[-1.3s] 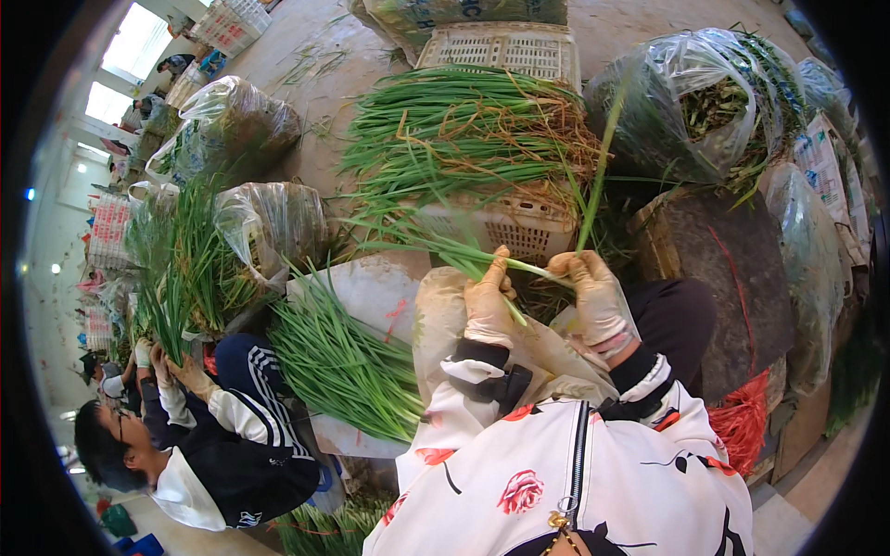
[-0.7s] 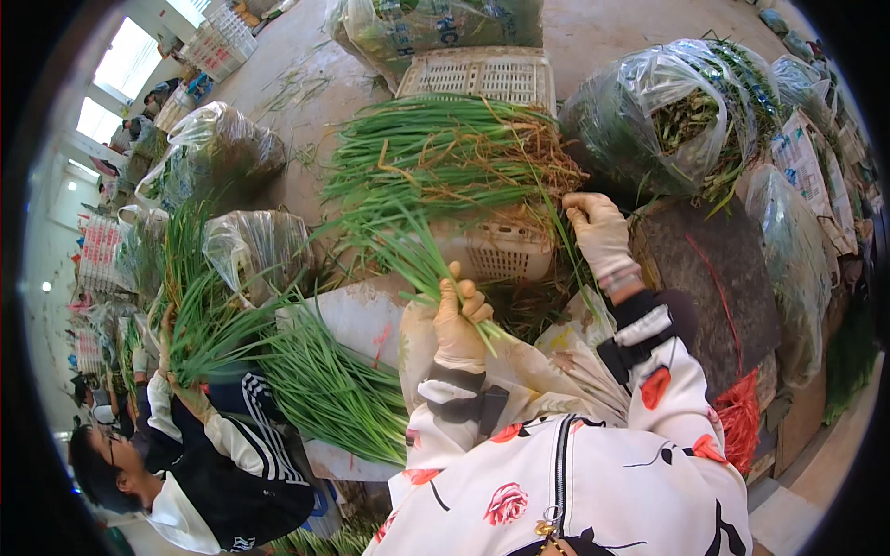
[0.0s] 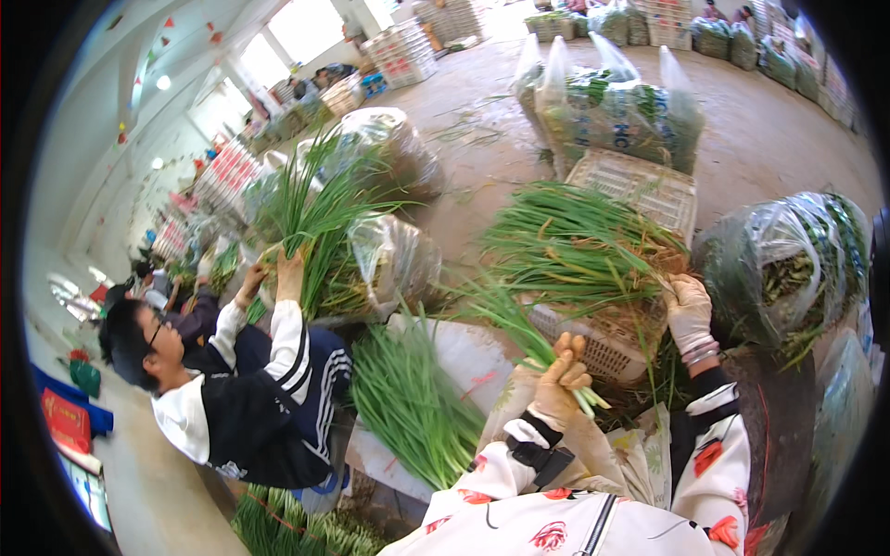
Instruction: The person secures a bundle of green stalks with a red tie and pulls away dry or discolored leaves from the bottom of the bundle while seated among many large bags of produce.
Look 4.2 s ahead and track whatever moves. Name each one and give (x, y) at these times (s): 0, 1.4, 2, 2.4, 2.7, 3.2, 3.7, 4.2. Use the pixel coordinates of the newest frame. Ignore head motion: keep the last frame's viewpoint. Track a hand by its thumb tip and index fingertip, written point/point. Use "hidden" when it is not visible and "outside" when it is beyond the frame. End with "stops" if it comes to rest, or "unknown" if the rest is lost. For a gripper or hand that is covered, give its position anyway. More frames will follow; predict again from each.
bunch of trimmed green onions: (520, 331) (555, 288) (496, 322) (519, 319) (555, 320) (571, 345) (518, 333) (509, 339)
left hand: (560, 358)/(560, 338) (585, 320)/(583, 325) (528, 315)/(532, 319) (544, 321)/(547, 319) (580, 339)/(583, 332) (595, 381)/(599, 369) (542, 364)/(553, 344) (546, 356)/(553, 331)
right hand: (664, 284)/(667, 282) (599, 358)/(602, 356) (675, 339)/(681, 324) (619, 350)/(620, 334) (603, 374)/(602, 359) (615, 330)/(612, 323) (680, 353)/(684, 354) (667, 275)/(669, 272)

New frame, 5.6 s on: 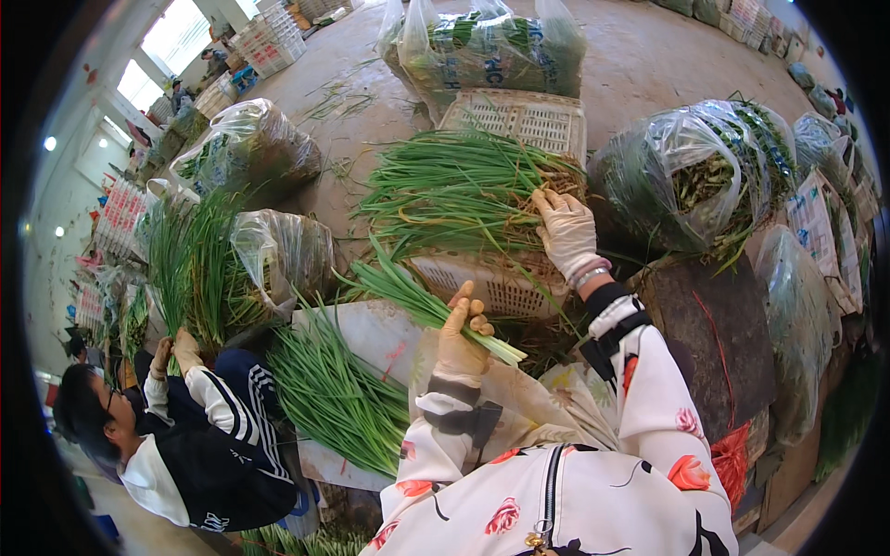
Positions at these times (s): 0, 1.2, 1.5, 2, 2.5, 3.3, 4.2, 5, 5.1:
bunch of trimmed green onions: (413, 299) (405, 286) (408, 289) (420, 277) (430, 282) (407, 286) (436, 296) (442, 278) (438, 271)
left hand: (461, 302)/(465, 287) (449, 283)/(454, 277) (445, 277)/(452, 275) (471, 287)/(473, 288) (468, 286)/(477, 286) (448, 283)/(456, 282) (463, 311)/(477, 294) (481, 277)/(485, 267) (476, 269)/(477, 260)
right hand: (545, 224)/(541, 207) (533, 266)/(528, 267) (656, 233)/(648, 225) (504, 281)/(498, 276) (564, 284)/(566, 249) (528, 323)/(526, 326) (571, 302)/(567, 292) (556, 274)/(553, 270) (555, 278)/(553, 273)

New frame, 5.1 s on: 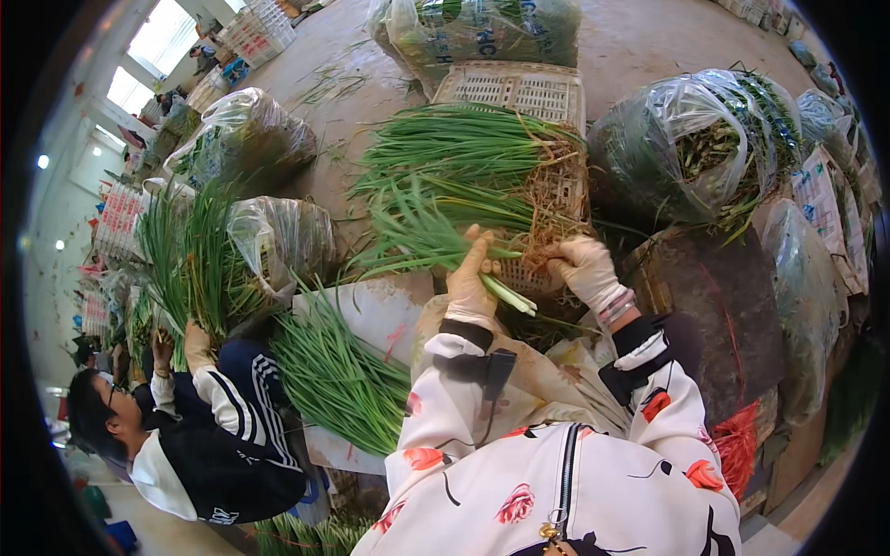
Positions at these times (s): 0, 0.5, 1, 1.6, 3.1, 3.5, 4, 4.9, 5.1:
bunch of trimmed green onions: (435, 246) (404, 263) (386, 271) (415, 261) (421, 265) (413, 263) (412, 257) (421, 241) (416, 249)
green onion with dry leaves: hidden hidden hidden hidden (499, 202) (496, 201) (477, 205) (457, 221) hidden
left hand: (474, 242)/(476, 233) (455, 256)/(453, 250) (427, 263)/(426, 253) (463, 264)/(463, 255) (460, 265)/(468, 255) (457, 268)/(460, 254) (462, 262)/(461, 249) (472, 239)/(472, 246) (468, 242)/(470, 246)
right hand: (558, 249)/(555, 244) (544, 252)/(537, 247) (519, 272)/(517, 242) (646, 213)/(627, 234) (565, 214)/(569, 211) (565, 227)/(572, 214) (561, 199)/(553, 185) (510, 236)/(518, 231) (557, 194)/(557, 189)

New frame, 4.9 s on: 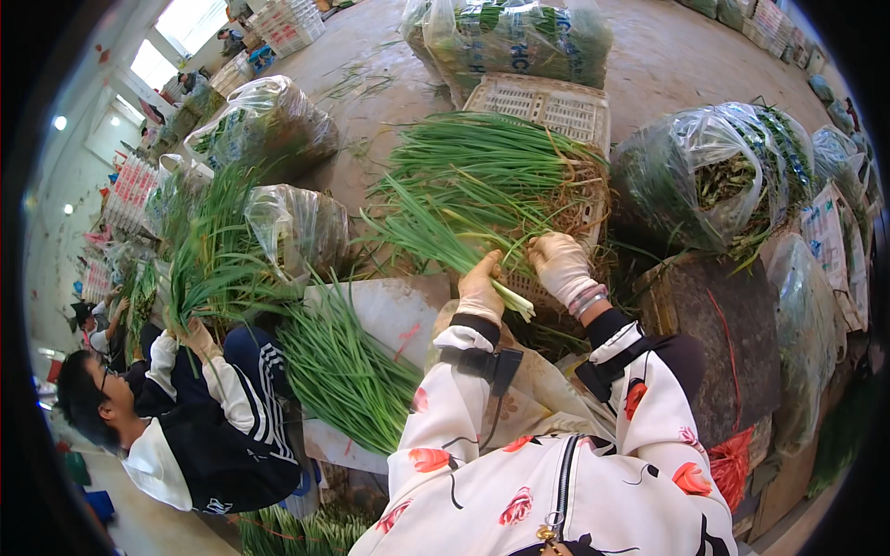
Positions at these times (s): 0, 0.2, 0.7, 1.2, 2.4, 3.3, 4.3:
bunch of trimmed green onions: (442, 246) (436, 253) (437, 256) (437, 251) (412, 269) (424, 266) (384, 269)
left hand: (492, 249)/(491, 255) (488, 252)/(489, 255) (490, 258)/(493, 262) (493, 261)/(485, 255) (440, 264)/(447, 260) (462, 269)/(467, 262) (414, 305)/(410, 275)
right hand: (530, 249)/(538, 245) (580, 213)/(580, 208) (545, 252)/(548, 248) (591, 226)/(597, 225) (559, 268)/(549, 267) (588, 303)/(586, 298) (536, 282)/(524, 300)

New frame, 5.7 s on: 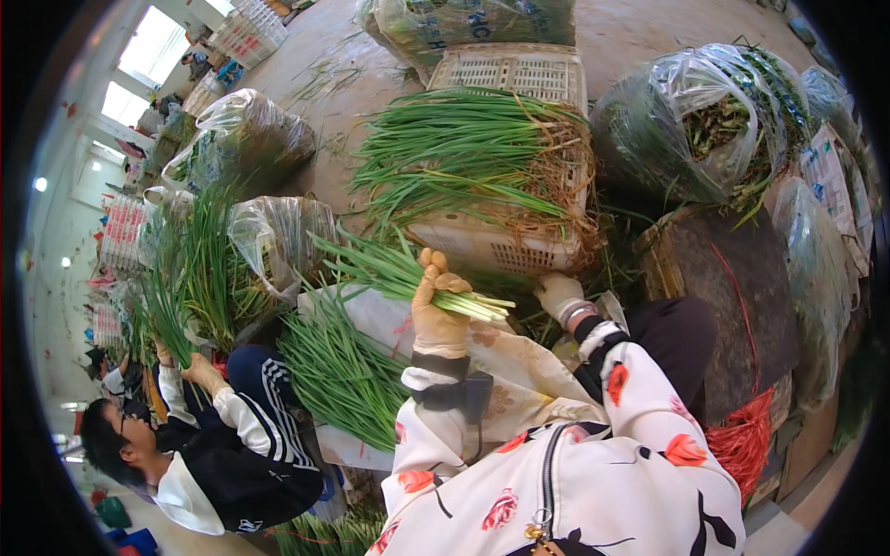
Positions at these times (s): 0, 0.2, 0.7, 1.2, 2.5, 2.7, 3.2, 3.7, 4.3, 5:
bunch of trimmed green onions: (394, 274) (424, 256) (415, 250) (408, 256) (407, 255) (407, 251) (411, 259) (425, 249) (438, 247) (443, 246)
green onion stalk: hidden (522, 211) (489, 269) (488, 265) hidden hidden hidden hidden hidden hidden
left hand: (428, 271)/(423, 253) (477, 264)/(476, 252) (463, 252)/(462, 245) (448, 249)/(451, 243) (450, 246)/(456, 247) (451, 248)/(459, 247) (449, 249)/(457, 245) (452, 263)/(472, 249) (485, 251)/(486, 250) (488, 255)/(492, 252)
right hand: (542, 289)/(547, 285) (537, 278)/(540, 269) (575, 299)/(575, 297) (623, 269)/(625, 232) (543, 276)/(545, 259) (522, 259)/(515, 260) (675, 239)/(676, 215) (537, 293)/(536, 291) (549, 274)/(545, 266) (536, 279)/(523, 216)

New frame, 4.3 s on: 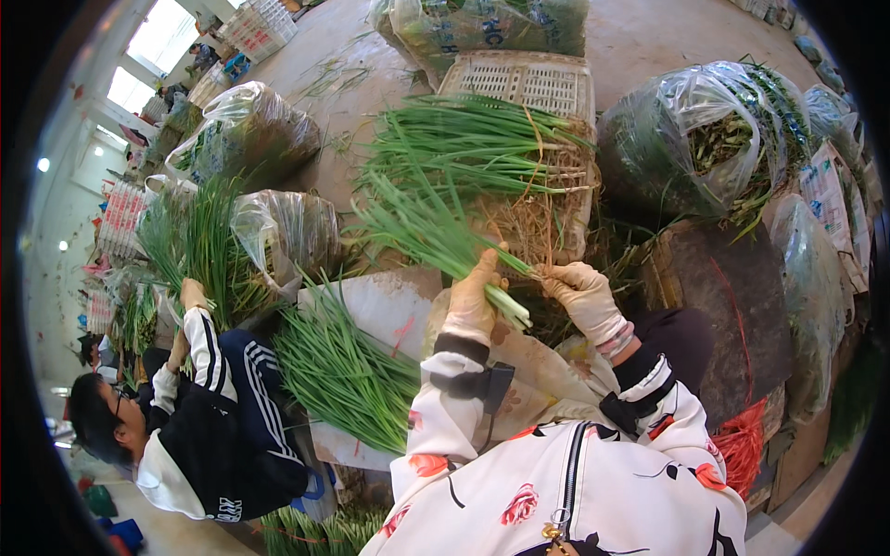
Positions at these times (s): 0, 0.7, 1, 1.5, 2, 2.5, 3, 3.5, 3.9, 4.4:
bunch of trimmed green onions: (442, 247) (447, 247) (410, 261) (393, 264) (417, 254) (440, 243) (406, 253) (403, 257) (428, 251) (443, 250)
green onion with yellowed leaf: hidden hidden hidden hidden hidden hidden hidden (516, 227) (523, 205) (474, 237)
left hand: (489, 253)/(490, 253) (492, 258)/(495, 256) (468, 253)/(471, 253) (438, 251)/(443, 248) (467, 250)/(471, 249) (488, 251)/(491, 251) (456, 246)/(461, 245) (462, 249)/(459, 254) (479, 254)/(474, 249) (494, 263)/(495, 256)
right hand: (551, 278)/(547, 270) (539, 282)/(530, 219) (554, 273)/(556, 267) (583, 257)/(575, 235) (521, 265)/(519, 259) (516, 276)/(521, 263) (572, 298)/(581, 285) (550, 262)/(539, 264) (556, 248)/(548, 248) (518, 278)/(520, 263)

